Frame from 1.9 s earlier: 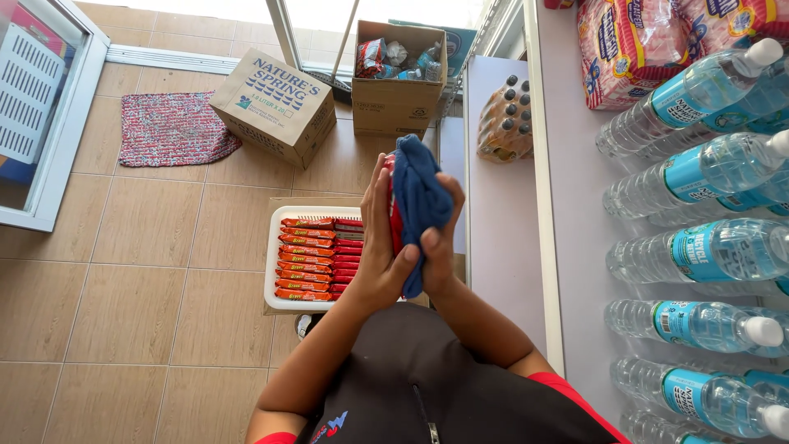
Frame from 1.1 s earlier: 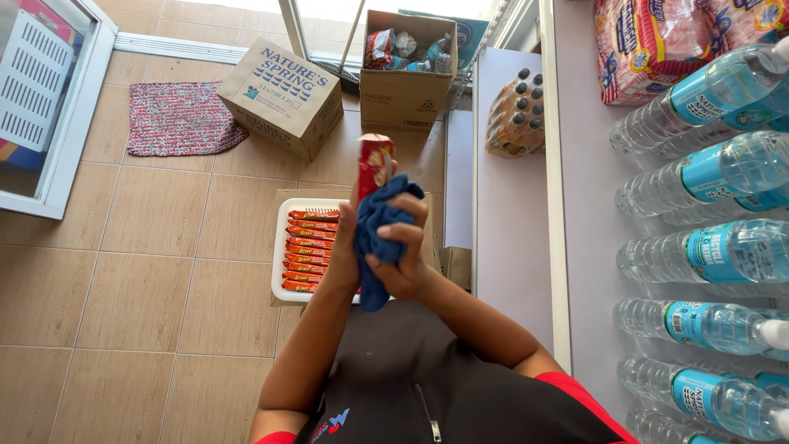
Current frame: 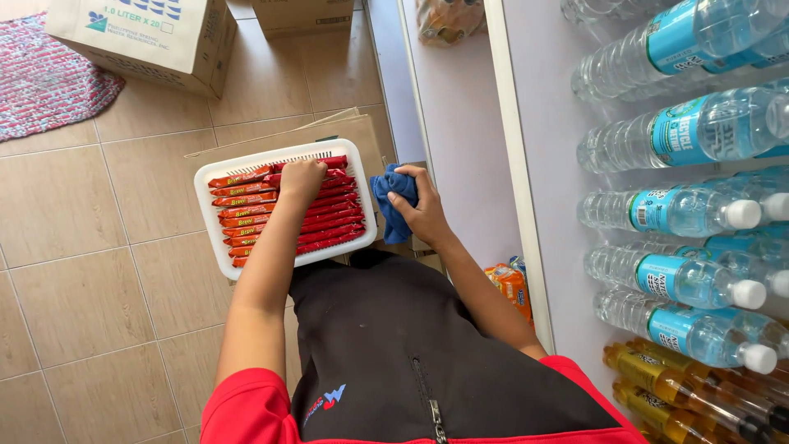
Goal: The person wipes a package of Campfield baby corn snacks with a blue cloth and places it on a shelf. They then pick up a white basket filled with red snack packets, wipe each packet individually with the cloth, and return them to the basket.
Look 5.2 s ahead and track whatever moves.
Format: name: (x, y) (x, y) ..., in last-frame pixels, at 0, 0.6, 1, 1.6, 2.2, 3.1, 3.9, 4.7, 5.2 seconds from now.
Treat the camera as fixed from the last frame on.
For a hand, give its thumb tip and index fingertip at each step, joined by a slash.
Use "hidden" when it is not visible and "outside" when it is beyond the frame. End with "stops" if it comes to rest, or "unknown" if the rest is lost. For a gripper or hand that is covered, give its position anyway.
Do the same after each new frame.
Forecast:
blue cloth: (394, 200) (381, 205) (383, 203) (372, 189) (387, 188) (330, 307) (342, 250) (393, 127) (344, 263)
red Fita cracker packet: (318, 164) (324, 160) (301, 168) stops
red Fita cracker packet: hidden (339, 171) (329, 173) (337, 155) (359, 225) (223, 249) (309, 240) (350, 250) (273, 239)
left hand: (317, 168)/(317, 170) (331, 177)/(318, 172) (331, 193)/(326, 185) (321, 169)/(323, 173) (377, 256)/(346, 163) (187, 278)/(155, 150) (283, 252)/(275, 140) (375, 264)/(355, 178) (300, 267)/(197, 181)
right hand: (388, 195)/(396, 172) (375, 204)/(376, 181) (377, 203)/(377, 180) (360, 211)/(375, 159) (357, 226)/(380, 182) (306, 343)/(306, 290) (336, 272)/(323, 204) (385, 121)/(407, 70) (332, 299)/(325, 212)

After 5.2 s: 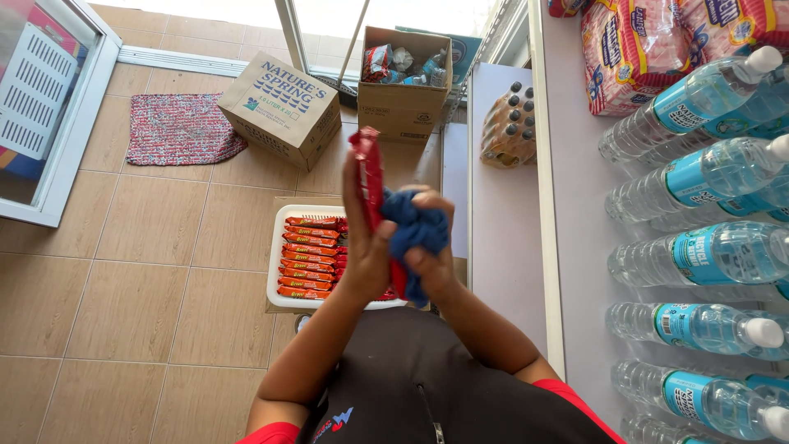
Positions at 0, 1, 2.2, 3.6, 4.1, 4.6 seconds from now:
blue cloth: (415, 234) (450, 197) (425, 269) (410, 212) (428, 189) (460, 162)
red Fita cracker packet: (375, 203) (386, 241) (369, 241) hidden (363, 227) (363, 227)
red Fita cracker packet: hidden hidden (382, 251) (399, 171) (408, 212) (410, 172)
left hand: (388, 223)/(344, 155) (396, 243)/(401, 208) (372, 248)/(372, 244) (384, 179)/(380, 154) (417, 206)/(418, 171) (400, 161)/(380, 104)
right hand: (402, 255)/(412, 198) (454, 175)/(467, 159) (419, 273)/(421, 253) (377, 237)/(412, 189) (412, 189)/(433, 165) (470, 176)/(486, 120)

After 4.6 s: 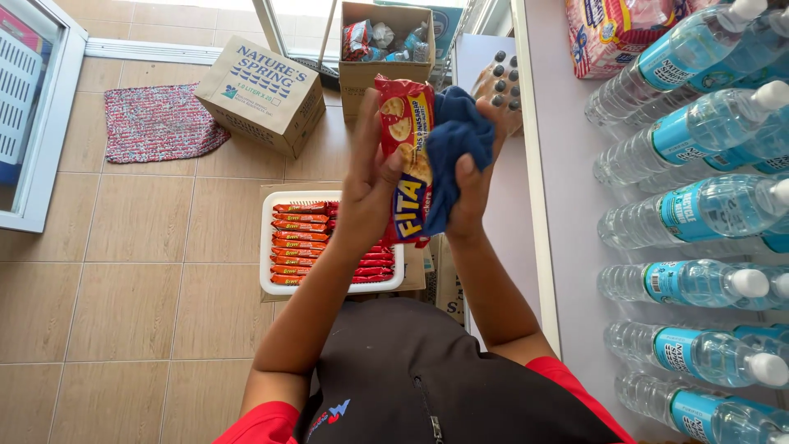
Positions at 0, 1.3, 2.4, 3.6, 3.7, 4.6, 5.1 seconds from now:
blue cloth: (455, 148) (466, 151) (404, 228) (407, 262) (408, 264) (417, 246) (426, 194)
red Fita cracker packet: (406, 160) (416, 187) (343, 161) (371, 222) (372, 222) (352, 212) (352, 212)
red Fita cracker packet: hidden hidden hidden (372, 243) (372, 243) (370, 227) (389, 190)
left hand: (394, 150)/(370, 92) (415, 189)/(398, 125) (356, 185)/(332, 148) (356, 231)/(355, 232) (356, 229)/(354, 230) (360, 248)/(357, 237) (380, 195)/(374, 201)
right hand: (467, 162)/(479, 102) (504, 144)/(478, 100) (399, 225)/(406, 200) (384, 259)/(386, 235) (384, 262)/(387, 237) (406, 227)/(420, 221) (428, 186)/(439, 164)

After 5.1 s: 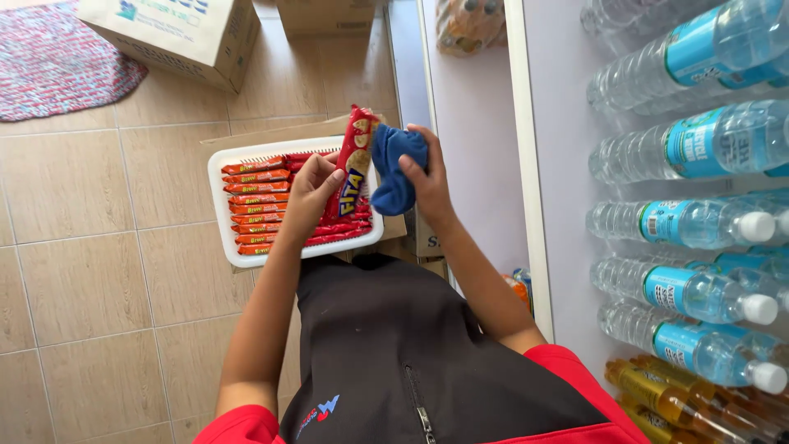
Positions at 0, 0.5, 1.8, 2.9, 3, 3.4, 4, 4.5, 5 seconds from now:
blue cloth: (397, 166) (365, 194) (385, 245) (456, 157) (425, 215) (406, 149) (436, 206) (374, 241) (373, 230)
red Fita cracker packet: (353, 166) (357, 144) (343, 211) (347, 226) (344, 228) (389, 220) (393, 214) (301, 252) (274, 145)
left hand: (343, 171)/(337, 177) (344, 205)/(339, 141) (349, 254)/(312, 125) (336, 211)/(281, 103) (310, 208)/(274, 96) (397, 210)/(400, 135) (368, 182)/(349, 101) (270, 226)/(293, 86) (301, 136)/(250, 106)
right hand: (398, 159)/(408, 126) (348, 210)/(347, 182) (370, 287)/(379, 202) (490, 155)/(520, 91) (427, 228)/(461, 165) (377, 176)/(387, 141) (440, 200)/(443, 103) (353, 243)/(354, 180) (347, 224)/(344, 187)

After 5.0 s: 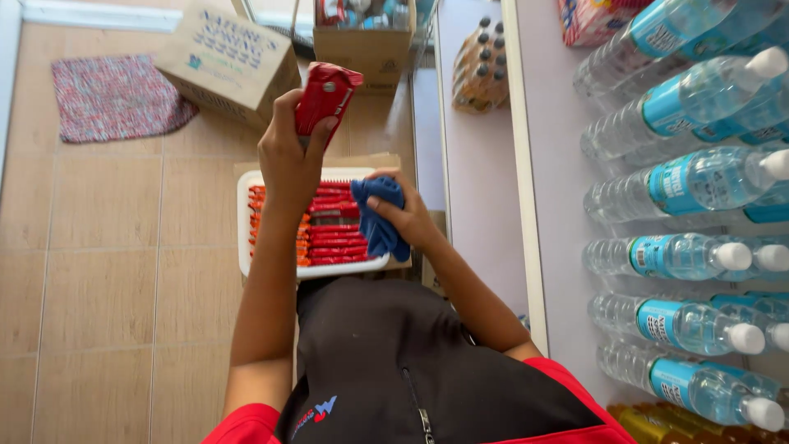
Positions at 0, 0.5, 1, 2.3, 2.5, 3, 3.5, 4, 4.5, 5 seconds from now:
blue cloth: (382, 215) (410, 240) (399, 252) (401, 235) (407, 234) (388, 183) (466, 133) (467, 125) (381, 201) (473, 106)
red Fita cracker packet: (323, 105) (356, 219) (359, 216) (342, 197) stops
red Fita cracker packet: hidden hidden hidden (356, 224) (359, 222) (381, 129) (433, 167) (417, 135) (341, 87) (427, 158)
left hand: (339, 117)/(306, 93) (344, 220)/(351, 211) (353, 224)/(356, 217) (340, 235)/(337, 223) (344, 229)/(341, 220) (367, 148)/(367, 121) (449, 221)/(432, 135) (424, 178)/(413, 113) (336, 146)/(307, 49) (429, 213)/(438, 139)
right hand: (361, 205)/(362, 176) (395, 228)/(399, 210) (385, 245)/(387, 229) (394, 233)/(395, 212) (398, 231)/(402, 210) (370, 202)/(383, 163) (454, 125)/(476, 104) (504, 112)/(496, 63) (380, 228)/(391, 178) (480, 95)/(509, 61)

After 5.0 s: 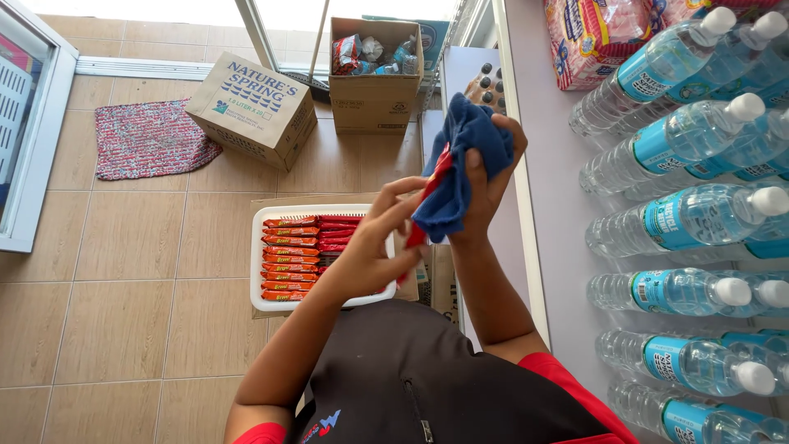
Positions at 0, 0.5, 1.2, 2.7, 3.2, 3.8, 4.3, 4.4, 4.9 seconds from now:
blue cloth: (466, 160) (385, 228) (454, 160) (392, 276) (387, 272) (408, 246) (415, 212) (413, 198) (380, 197)
red Fita cracker packet: (428, 203) (365, 143) (419, 241) (362, 224) (346, 224) stops
red Fita cracker packet: hidden hidden hidden (363, 235) (363, 235) (359, 235) (373, 195) (375, 181) (394, 131)
left hand: (430, 252)/(437, 187) (356, 187)/(347, 121) (444, 259)/(432, 175) (356, 254)/(351, 238) (349, 253)/(342, 245) (348, 254)/(346, 249) (364, 221)/(360, 223) (364, 207)/(361, 213) (356, 174)/(379, 138)
right hand: (472, 151)/(496, 123) (367, 273)/(386, 219) (458, 151)/(490, 124) (392, 272)/(383, 253) (383, 267)/(378, 245) (405, 236)/(409, 220) (416, 202)/(426, 182) (412, 197)/(427, 173) (365, 221)/(360, 194)

